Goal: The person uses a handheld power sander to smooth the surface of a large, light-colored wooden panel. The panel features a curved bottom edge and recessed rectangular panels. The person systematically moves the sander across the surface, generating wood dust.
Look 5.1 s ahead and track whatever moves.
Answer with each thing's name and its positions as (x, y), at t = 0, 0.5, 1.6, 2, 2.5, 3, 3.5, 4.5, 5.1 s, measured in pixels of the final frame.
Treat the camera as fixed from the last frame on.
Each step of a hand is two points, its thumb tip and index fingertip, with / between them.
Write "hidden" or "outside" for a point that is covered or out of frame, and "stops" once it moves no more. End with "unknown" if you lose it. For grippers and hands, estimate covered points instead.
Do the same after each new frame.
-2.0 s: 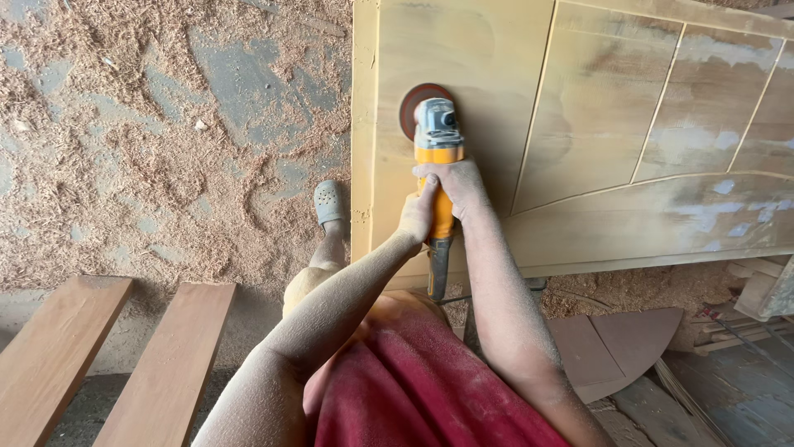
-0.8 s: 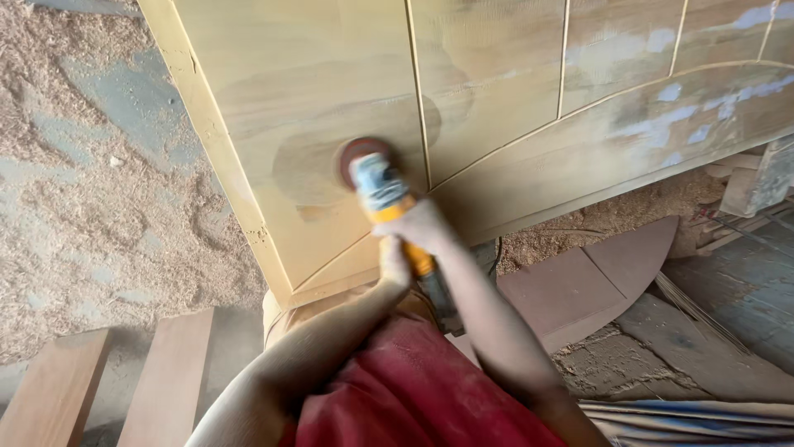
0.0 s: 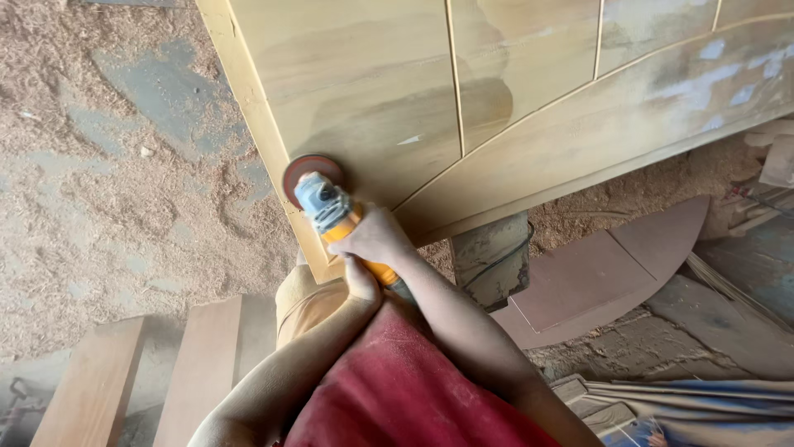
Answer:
orange and silver handheld disc sander: (344, 227) (419, 202) (558, 131) (481, 154) (516, 172) (600, 149) (492, 158) (677, 178) (636, 178)
left hand: (353, 247)/(369, 232) (414, 218)/(432, 217) (552, 152)/(549, 178) (471, 176)/(487, 189) (509, 191)/(530, 189) (599, 167)/(595, 188) (485, 182)/(504, 186) (678, 200)/(654, 217) (634, 197)/(617, 212)
right hand: (335, 248)/(351, 218) (407, 216)/(414, 199) (543, 141)/(542, 135) (470, 173)/(474, 162) (512, 197)/(516, 186) (587, 165)/(584, 159) (478, 182)/(480, 173) (659, 189)/(653, 180) (623, 193)/(618, 181)

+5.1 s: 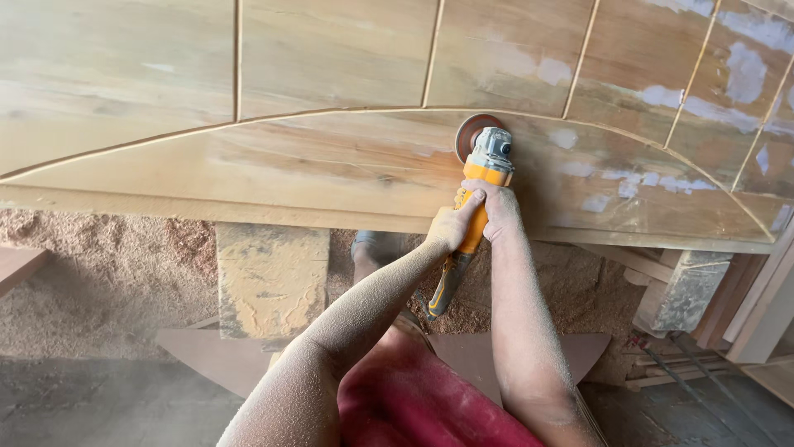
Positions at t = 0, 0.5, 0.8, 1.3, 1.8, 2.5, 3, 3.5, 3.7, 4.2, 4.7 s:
orange and silver handheld disc sander: (485, 178) (409, 160) (355, 147) (356, 191) (496, 198) (435, 179) (291, 182) (460, 230) (520, 240) (466, 219) (393, 206)
left hand: (480, 194)/(472, 218) (404, 178)/(416, 200) (344, 172)/(369, 190) (349, 215)/(376, 205) (491, 215)/(494, 236) (430, 197)/(441, 212) (282, 205)/(317, 204) (456, 248)/(454, 270) (525, 257)/(501, 274) (466, 233)/(457, 253) (393, 220)/(402, 238)
right hand: (467, 184)/(468, 175) (389, 171)/(392, 165) (332, 164)/(341, 158) (344, 217)/(355, 202) (480, 210)/(483, 201) (416, 192)/(420, 184) (263, 204)/(283, 196) (478, 216)/(452, 226) (548, 228)/(511, 224) (486, 202)/(465, 203) (401, 187)/(393, 195)

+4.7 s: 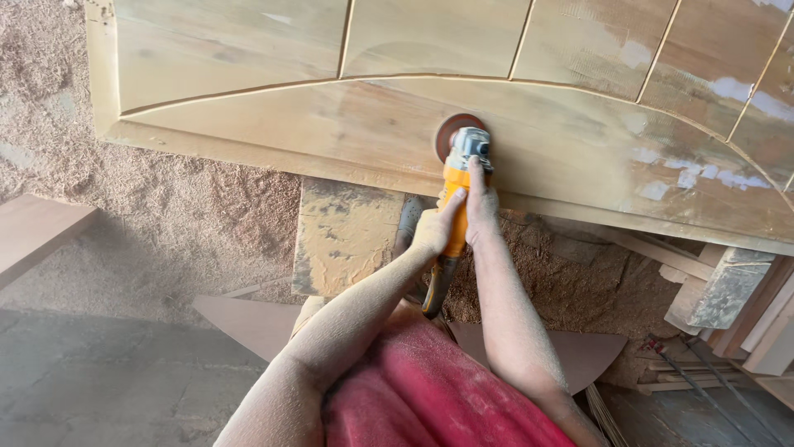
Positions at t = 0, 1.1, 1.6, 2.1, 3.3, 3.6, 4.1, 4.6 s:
orange and silver handheld disc sander: (459, 181) (493, 202) (581, 231) (535, 212) (317, 182) (443, 217) (414, 193) (524, 191)
left hand: (460, 195)/(461, 215) (489, 213)/(501, 235) (588, 245)/(552, 263) (539, 226)/(512, 244) (308, 200)/(338, 193) (443, 228)/(456, 243) (409, 205)/(424, 214) (512, 206)/(516, 227)
right hand: (475, 160)/(459, 170) (507, 187)/(495, 187) (616, 221)/(578, 216) (562, 198)/(525, 201) (301, 172)/(324, 197) (453, 199)/(446, 208) (415, 175)/(413, 194) (517, 199)/(513, 197)

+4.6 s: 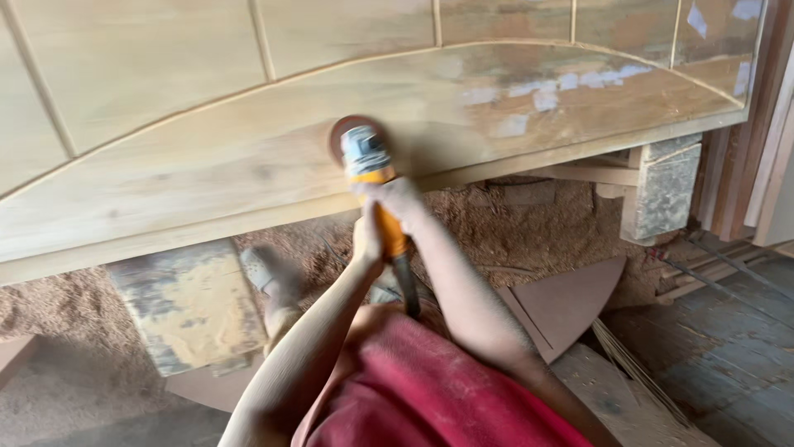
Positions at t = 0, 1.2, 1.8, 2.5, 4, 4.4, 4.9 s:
orange and silver handheld disc sander: (373, 180) (369, 147) (353, 172) (484, 134) (446, 122) (426, 98) (356, 91)
left hand: (365, 199)/(390, 216) (372, 185)/(395, 196) (366, 203)/(387, 197) (475, 160)/(478, 188) (441, 152)/(451, 177) (420, 126)/(435, 156) (349, 122)/(378, 151)
right hand: (356, 192)/(365, 189) (355, 173)/(359, 163) (346, 198)/(351, 183) (466, 148)/(468, 143) (428, 142)/(429, 139) (409, 116)/(412, 112) (335, 114)/(341, 111)

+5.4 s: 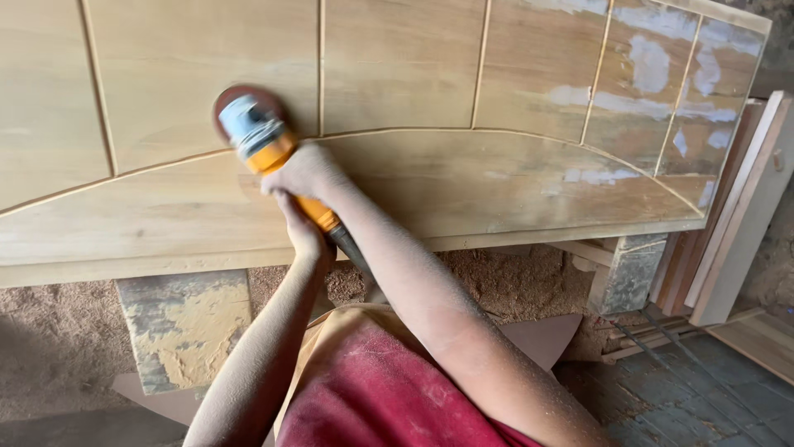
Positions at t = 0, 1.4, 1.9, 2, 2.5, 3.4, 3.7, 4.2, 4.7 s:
orange and silver handheld disc sander: (273, 155) (417, 193) (525, 189) (501, 185) (424, 180) (517, 209) (525, 197) (483, 190) (408, 213)
left hand: (277, 196)/(303, 180) (411, 219)/(429, 212) (514, 210)/(508, 233) (491, 210)/(491, 233) (412, 205)/(432, 220) (510, 231)/(513, 249) (516, 221)/(513, 240) (470, 213)/(482, 232) (401, 244)/(419, 232)
right hand: (269, 191)/(282, 174) (410, 215)/(417, 205) (507, 200)/(507, 194) (485, 200)/(486, 195) (404, 198)/(408, 192) (504, 224)/(504, 219) (510, 210)/(510, 206) (465, 205)/(468, 203) (412, 240)/(417, 224)

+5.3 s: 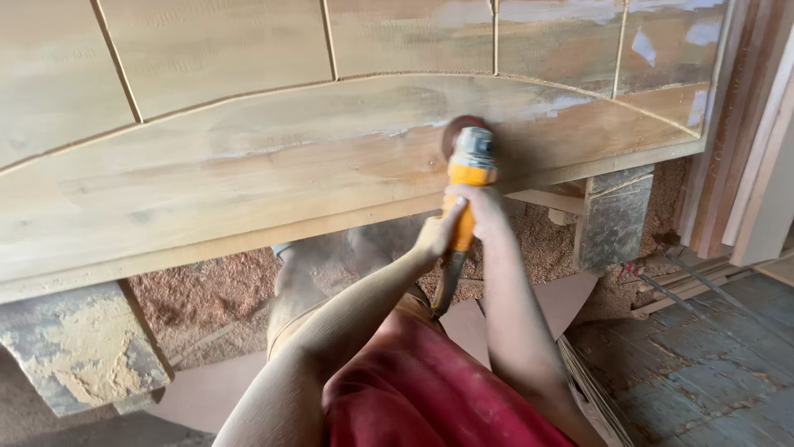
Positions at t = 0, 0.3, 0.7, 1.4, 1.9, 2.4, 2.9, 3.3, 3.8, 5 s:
orange and silver handheld disc sander: (470, 178) (363, 170) (490, 159) (532, 149) (464, 147) (357, 160) (509, 144) (499, 132) (436, 119) (419, 140)
left hand: (458, 201)/(463, 227) (362, 202)/(383, 195) (480, 182)/(494, 186) (524, 173)/(528, 194) (454, 172)/(466, 191) (357, 195)/(374, 187) (502, 171)/(505, 195) (493, 159)/(499, 184) (429, 146)/(448, 167) (425, 177)/(421, 167)
right hand: (450, 190)/(451, 187) (363, 197)/(372, 189) (483, 180)/(484, 174) (518, 165)/(518, 161) (445, 163)/(448, 159) (355, 190)/(363, 176) (493, 160)/(491, 159) (482, 149)/(483, 149) (417, 138)/(421, 134) (408, 160)/(413, 146)

